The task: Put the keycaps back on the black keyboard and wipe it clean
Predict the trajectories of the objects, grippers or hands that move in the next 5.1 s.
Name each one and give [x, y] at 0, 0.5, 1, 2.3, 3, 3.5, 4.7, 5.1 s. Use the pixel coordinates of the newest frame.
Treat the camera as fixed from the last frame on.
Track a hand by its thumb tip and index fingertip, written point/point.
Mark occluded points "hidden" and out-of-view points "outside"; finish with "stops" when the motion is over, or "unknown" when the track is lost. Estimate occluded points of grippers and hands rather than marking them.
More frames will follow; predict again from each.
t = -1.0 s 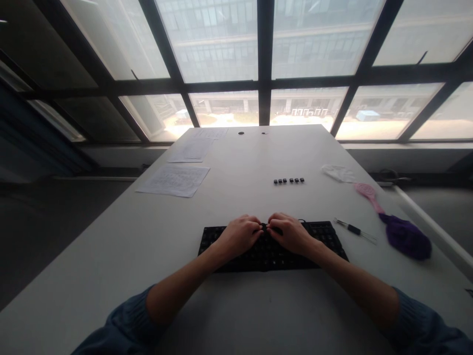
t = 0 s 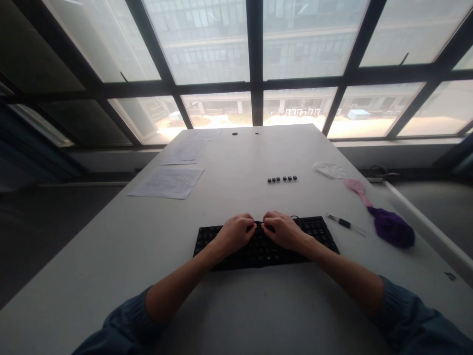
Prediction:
black keycap: [269, 180] [269, 180] [268, 180] [269, 221] [270, 224] [270, 224] hidden hidden
black keycap: [273, 179] [273, 179] [273, 179] [273, 221] [274, 224] [274, 224] hidden hidden
left hand: [256, 227]/[256, 233] [256, 202]/[256, 202] [269, 181]/[270, 180] [267, 223]/[270, 223] [271, 226]/[273, 229] [270, 227]/[270, 231] [278, 179]/[280, 178] [276, 183]/[277, 180]
right hand: [264, 227]/[266, 232] [278, 200]/[275, 198] [274, 179]/[273, 181] [276, 222]/[273, 224] [275, 224]/[275, 230] [275, 225]/[277, 231] [284, 177]/[283, 180] [285, 182]/[284, 183]

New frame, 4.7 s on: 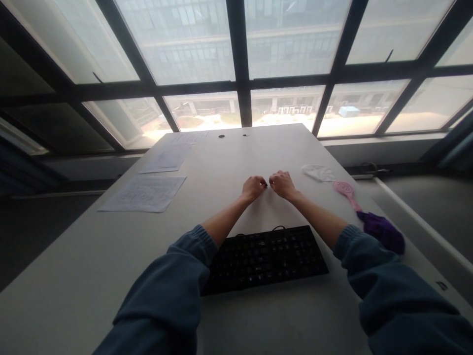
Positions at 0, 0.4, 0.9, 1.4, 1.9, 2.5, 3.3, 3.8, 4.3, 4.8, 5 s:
black keycap: [265, 184] [261, 192] [264, 235] [265, 236] [265, 240] [266, 241] hidden hidden hidden hidden hidden
black keycap: [271, 183] [271, 190] [269, 236] [270, 237] [270, 240] [271, 242] hidden hidden hidden hidden hidden
black keycap: [277, 185] [277, 185] [277, 185] [277, 185] [277, 185] [277, 185] [276, 183] [278, 197] [279, 231] stops
black keycap: [283, 184] [283, 184] [283, 184] [283, 184] [283, 184] [283, 184] [281, 183] [283, 197] [283, 230] stops
left hand: [265, 186]/[267, 185] [260, 193]/[262, 189] [262, 236]/[269, 232] [262, 238]/[269, 235] [263, 244]/[269, 239] [262, 245]/[269, 241] [278, 184]/[278, 181] [278, 196]/[278, 196] [280, 230]/[281, 230] [278, 233]/[282, 233] [280, 234]/[282, 236]
right hand: [272, 183]/[270, 186] [271, 190]/[270, 191] [272, 232]/[269, 234] [274, 234]/[271, 239] [273, 240]/[271, 244] [273, 240]/[272, 244] [283, 184]/[280, 182] [283, 197]/[282, 198] [286, 230]/[283, 232] [284, 231]/[282, 234] [284, 233]/[283, 237]

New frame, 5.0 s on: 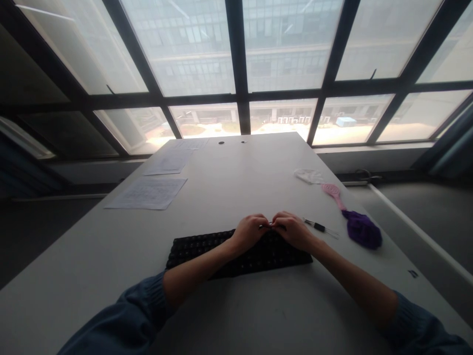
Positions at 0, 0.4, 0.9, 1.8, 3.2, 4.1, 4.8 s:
black keyboard: [240, 253] [240, 253] [240, 253] [240, 253] [237, 246] [254, 187] [252, 192]
left hand: [270, 228]/[272, 230] [270, 231]/[270, 235] [264, 224]/[268, 215] [166, 247]/[172, 242] [170, 236]/[178, 242] [215, 181]/[212, 189] [261, 210]/[261, 213]
right hand: [273, 227]/[273, 231] [273, 229]/[276, 234] [277, 226]/[273, 223] [321, 246]/[311, 241] [312, 229]/[307, 240] unknown

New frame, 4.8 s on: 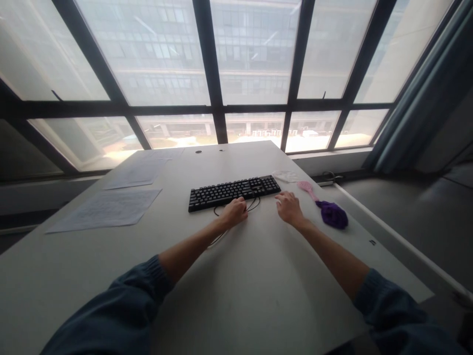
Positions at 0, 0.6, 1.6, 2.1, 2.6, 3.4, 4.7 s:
purple cloth: [333, 214] [305, 195] [261, 247] [383, 216] [190, 325] [362, 200] [367, 194]
black-handled wire keycap puller: [298, 219] [298, 219] [303, 213] [257, 198] [202, 228] [179, 236] [256, 234]
left hand: [245, 211]/[245, 214] [242, 202]/[241, 205] [302, 215]/[303, 214] [253, 200]/[256, 198] [202, 233]/[201, 231] [178, 242]/[176, 239] [253, 237]/[257, 237]
right hand: [278, 203]/[275, 200] [306, 192]/[303, 184] [258, 236]/[255, 225] [379, 215]/[380, 214] [194, 341]/[184, 321] [368, 189]/[370, 184] [410, 155]/[393, 148]

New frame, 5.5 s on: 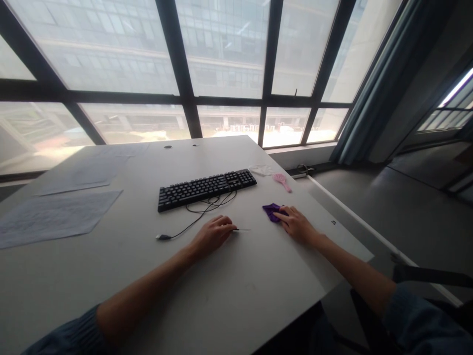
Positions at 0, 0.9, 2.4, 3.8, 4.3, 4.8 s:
purple cloth: [273, 212] [177, 246] outside [195, 276] [193, 310] [300, 205]
black-handled wire keycap puller: [236, 230] [243, 235] [243, 235] [243, 235] [243, 235] [263, 214]
left hand: [231, 229]/[237, 230] [184, 235]/[183, 237] outside [139, 243]/[139, 241] [208, 246]/[215, 237] [259, 221]/[264, 218]
right hand: [284, 216]/[276, 209] [179, 230]/[182, 225] [56, 343]/[23, 353] [201, 307]/[190, 290] [210, 311]/[197, 311] [303, 211]/[299, 206]

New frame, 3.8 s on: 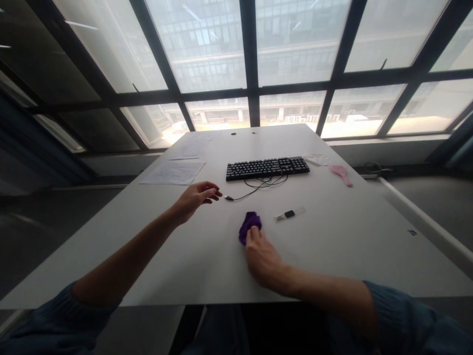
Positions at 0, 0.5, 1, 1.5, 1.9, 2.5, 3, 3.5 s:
purple cloth: [250, 226] [250, 242] [361, 198] [294, 220] [394, 195] [357, 193] [364, 200] [364, 200]
black-handled wire keycap puller: [289, 214] [289, 214] [312, 199] [319, 190] stops
left hand: [219, 190]/[218, 191] [261, 208]/[266, 204] [307, 204]/[312, 203] [291, 182]/[297, 180] [277, 199]/[281, 200] [275, 209]/[280, 209] [271, 220]/[270, 203] [269, 222]/[268, 205]
right hand: [250, 250]/[244, 237] [258, 253]/[250, 249] [363, 207]/[359, 200] [306, 234]/[291, 222] [404, 208]/[396, 195] [358, 206]/[352, 198] [288, 207]/[285, 194] [278, 211]/[276, 198]

